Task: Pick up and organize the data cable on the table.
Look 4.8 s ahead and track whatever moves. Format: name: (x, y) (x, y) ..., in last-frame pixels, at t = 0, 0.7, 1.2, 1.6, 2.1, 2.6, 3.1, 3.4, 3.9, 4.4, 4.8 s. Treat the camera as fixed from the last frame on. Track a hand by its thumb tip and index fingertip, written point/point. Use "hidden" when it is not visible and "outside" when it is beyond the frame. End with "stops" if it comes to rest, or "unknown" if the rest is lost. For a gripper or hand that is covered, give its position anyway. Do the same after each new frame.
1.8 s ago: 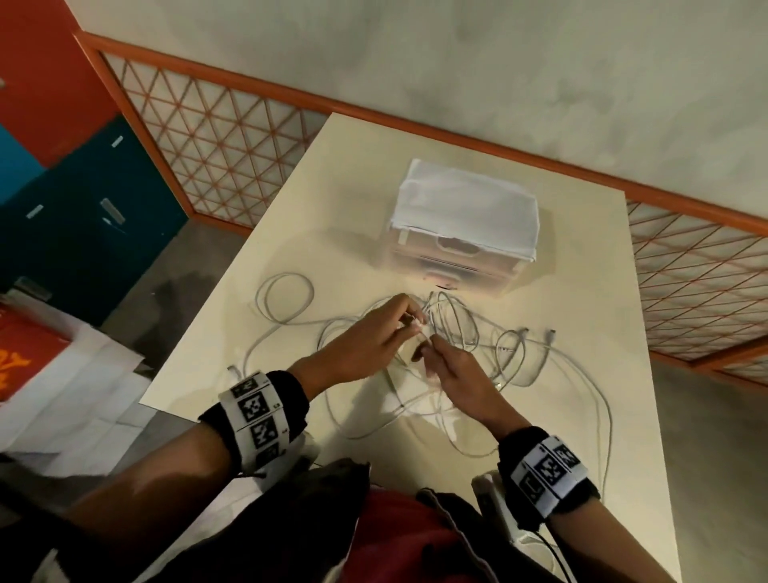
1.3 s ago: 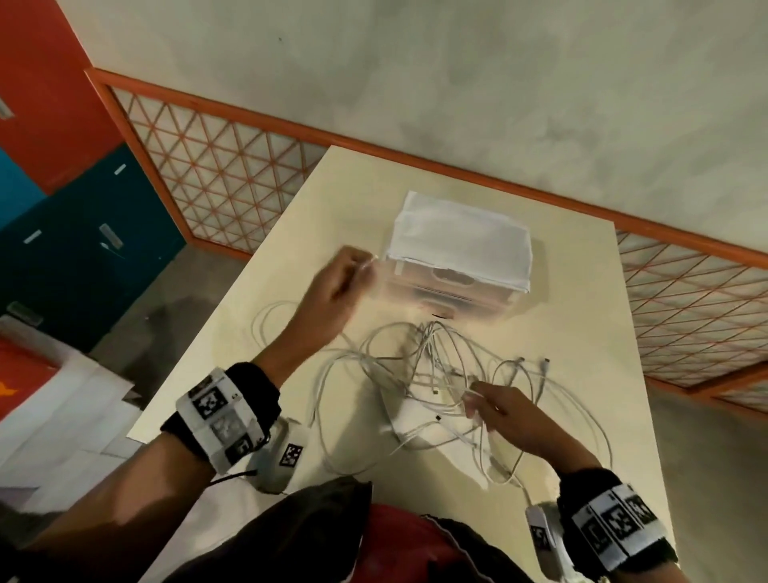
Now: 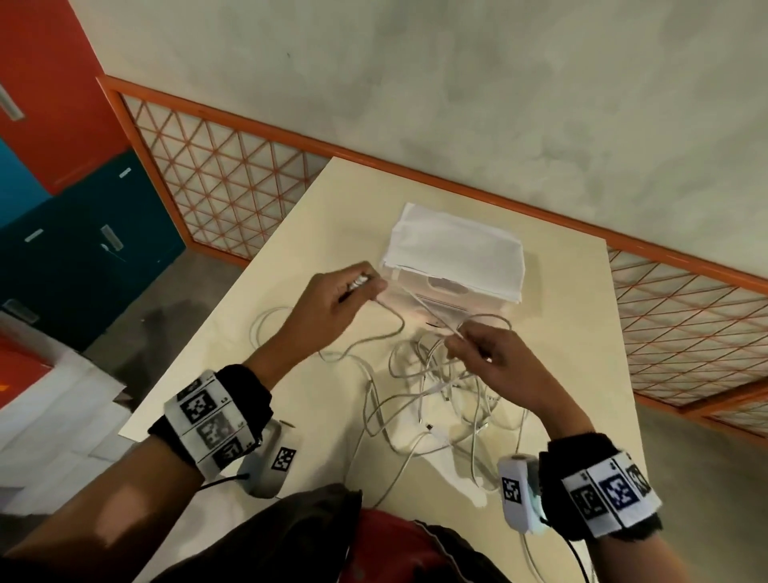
bunch of white data cables: (430, 379) (443, 380) (427, 386) (418, 385) (433, 370) (433, 375) (421, 386) (423, 385) (414, 393) (427, 391) (430, 366)
left hand: (383, 280)/(372, 299) (356, 332)/(353, 327) (385, 329)/(373, 346) (338, 300)/(330, 304) (329, 327)/(316, 331) (352, 354)/(349, 329) (384, 311)/(393, 334) (403, 294)/(410, 324) (399, 236)/(397, 275) (420, 369)/(403, 351) (393, 251)/(385, 274)
right hand: (447, 338)/(458, 358) (499, 274)/(491, 285) (436, 355)/(441, 353) (445, 383)/(451, 345) (310, 439)/(298, 440) (296, 446)/(288, 455) (404, 309)/(402, 310) (404, 311)/(414, 301) (366, 348)/(386, 364) (436, 346)/(448, 355) (476, 342)/(470, 369)

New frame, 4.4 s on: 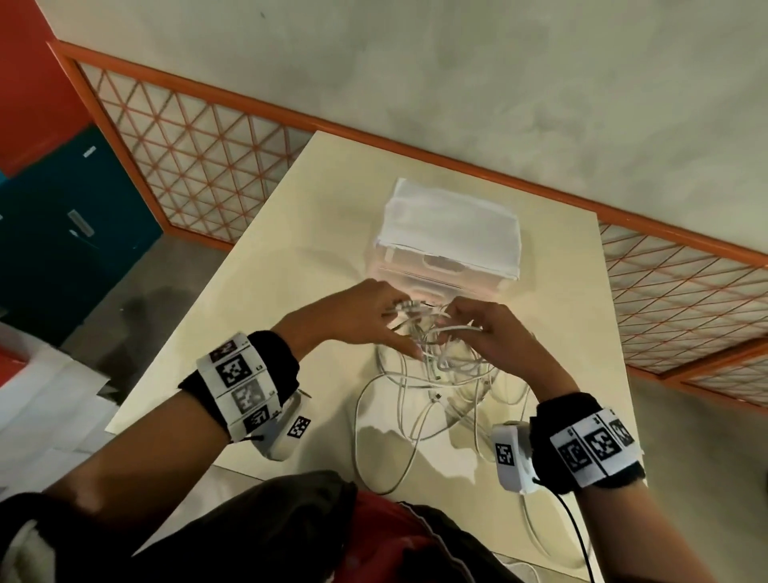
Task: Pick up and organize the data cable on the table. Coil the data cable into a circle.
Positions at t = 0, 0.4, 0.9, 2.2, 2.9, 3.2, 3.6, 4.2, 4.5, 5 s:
bunch of white data cables: (430, 373) (433, 346) (429, 359) (432, 359) (443, 368) (457, 368) (455, 365) (468, 358) (467, 364) (439, 351)
left hand: (423, 350)/(403, 332) (391, 227)/(384, 252) (410, 247)/(395, 269) (346, 247)/(329, 251) (438, 217)/(426, 255) (377, 205)/(380, 242) (436, 269)/(452, 275) (381, 172)/(376, 209) (342, 203)/(329, 244) (255, 212)/(259, 241)
right hand: (437, 326)/(450, 335) (477, 320)/(472, 348) (453, 301)/(429, 320) (504, 290)/(477, 327) (491, 282)/(492, 347) (513, 299)/(512, 340) (471, 278)/(475, 312) (477, 344)/(482, 367) (527, 295)/(513, 325) (408, 376)/(407, 393)

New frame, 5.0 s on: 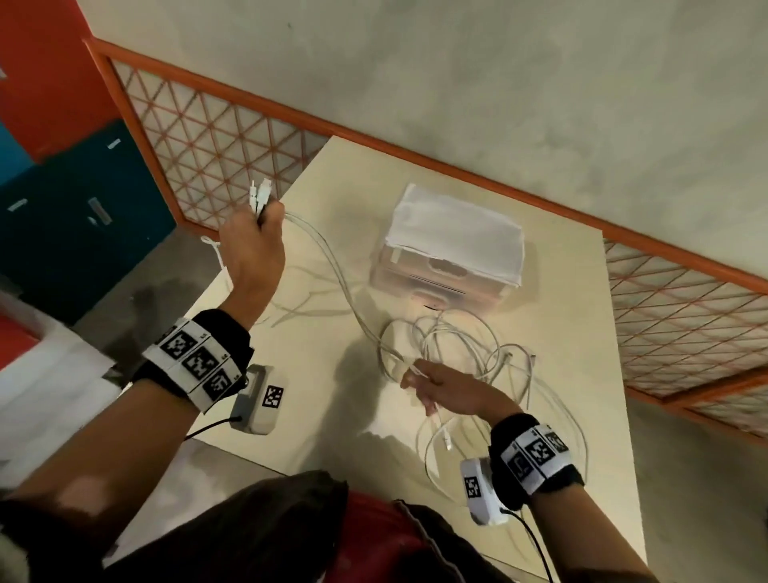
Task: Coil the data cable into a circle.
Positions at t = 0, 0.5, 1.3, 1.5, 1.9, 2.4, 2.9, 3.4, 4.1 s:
bunch of white data cables: (438, 349) (435, 345) (427, 352) (419, 356) (416, 370) (409, 368) (420, 374) (419, 368) (416, 361)
left hand: (272, 204)/(273, 232) (325, 247)/(302, 263) (378, 338)/(365, 338) (389, 321)/(372, 325) (435, 315)/(419, 307) (361, 220)/(361, 255) (436, 322)/(422, 318) (337, 206)/(329, 222) (408, 258)/(393, 282)
right hand: (407, 372)/(404, 390) (406, 371)/(398, 373) (432, 383)/(442, 373) (438, 339)/(443, 341) (419, 274)/(429, 270) (437, 326)/(449, 365) (447, 317)/(454, 331) (472, 362)/(465, 376) (447, 287)/(442, 295)

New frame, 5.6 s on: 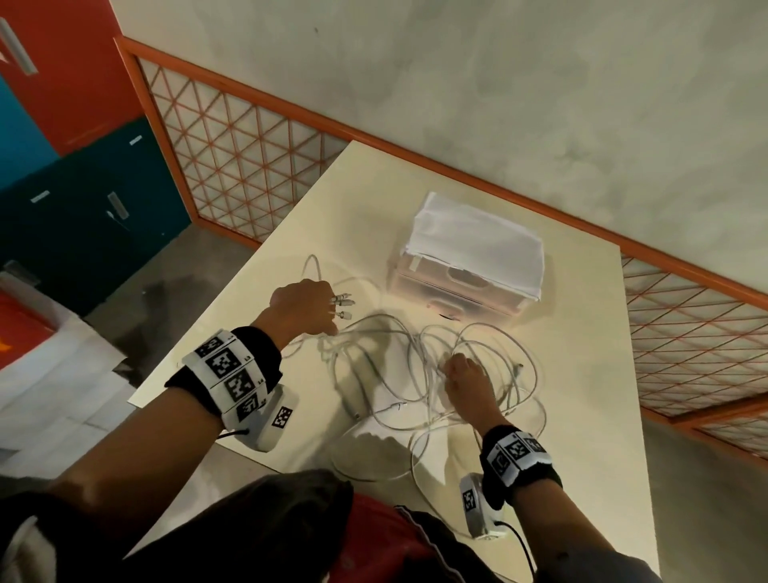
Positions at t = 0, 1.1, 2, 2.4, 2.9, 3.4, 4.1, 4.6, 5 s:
bunch of white data cables: (414, 373) (420, 384) (426, 386) (417, 383) (422, 386) (411, 378) (403, 380) (405, 386) (408, 375)
left hand: (335, 330)/(325, 306) (404, 242)/(409, 272) (457, 308)/(457, 285) (397, 219)/(396, 226) (454, 311)/(452, 312) (363, 207)/(352, 239) (355, 314)/(354, 302) (376, 334)/(379, 307) (442, 320)/(435, 308)
right hand: (450, 382)/(449, 370) (411, 323)/(400, 358) (467, 323)/(464, 334) (478, 355)/(475, 380) (471, 323)/(459, 335) (468, 355)/(463, 378) (460, 395)/(441, 378) (475, 366)/(485, 359) (440, 300)/(454, 288)

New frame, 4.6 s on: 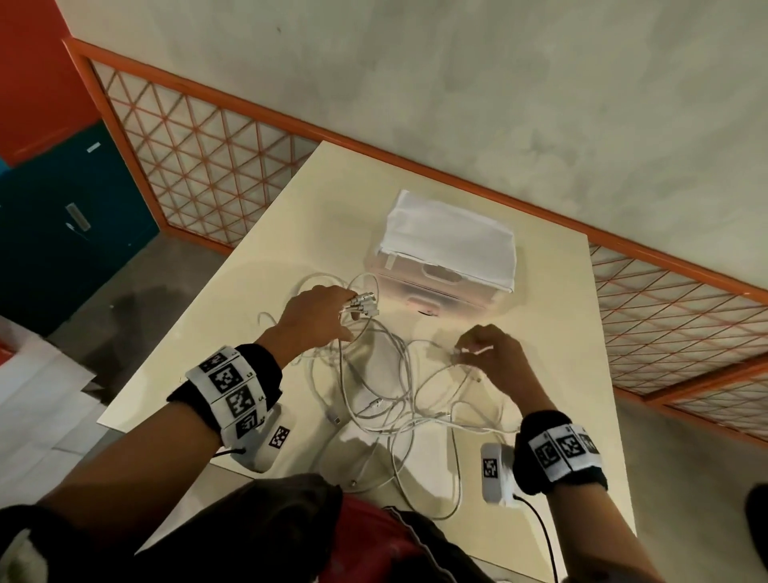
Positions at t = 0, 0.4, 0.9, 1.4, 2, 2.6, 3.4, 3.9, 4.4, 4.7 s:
bunch of white data cables: (386, 385) (387, 374) (377, 374) (381, 366) (388, 377) (389, 370) (399, 375) (383, 379) (382, 380) (389, 376)
left hand: (354, 335)/(356, 307) (417, 317)/(410, 305) (378, 248)/(383, 287) (355, 230)/(348, 270) (418, 301)/(417, 301) (340, 257)/(332, 245) (380, 309)/(355, 311) (346, 369)/(328, 363) (363, 357)/(343, 357) (384, 349)/(366, 348)
right hand: (454, 360)/(463, 352) (414, 297)/(427, 285) (400, 332)/(411, 348) (463, 350)/(460, 368) (436, 319)/(427, 338) (501, 346)/(486, 353) (505, 344)/(499, 364) (461, 396)/(443, 396) (424, 400)/(450, 378) (439, 412)/(450, 377)

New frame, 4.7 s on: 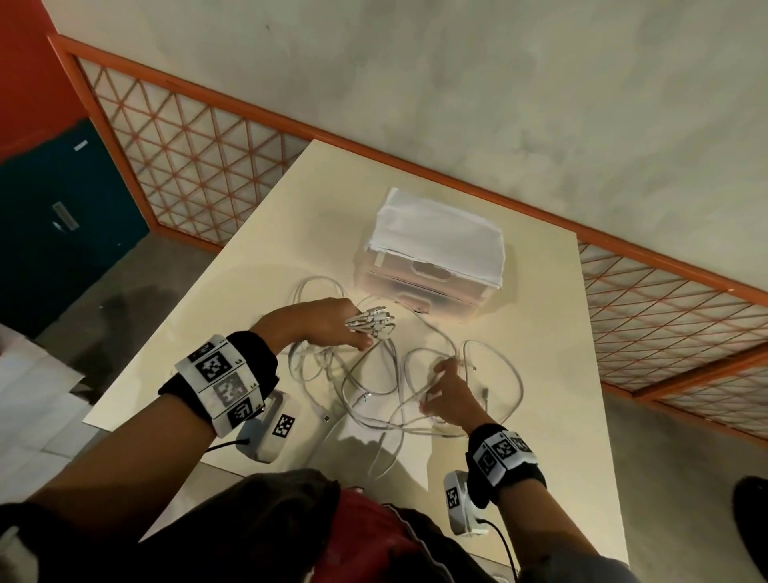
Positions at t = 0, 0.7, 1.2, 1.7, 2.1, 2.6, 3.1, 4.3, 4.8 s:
bunch of white data cables: (378, 373) (389, 376) (386, 367) (383, 371) (383, 368) (378, 366) (384, 377) (388, 360) (393, 362)
left hand: (373, 345)/(355, 344) (425, 295)/(422, 322) (399, 260)/(407, 289) (398, 263)/(384, 285) (401, 276)/(401, 298) (385, 277)/(379, 277) (412, 289)/(417, 305) (436, 278)/(447, 288) (447, 277)/(444, 313)
right hand: (429, 408)/(440, 373) (457, 314)/(454, 309) (415, 322)/(418, 349) (504, 327)/(512, 355) (471, 303)/(475, 343) (480, 354)/(490, 383) (438, 280)/(436, 278) (448, 267)/(448, 243) (451, 268)/(442, 257)

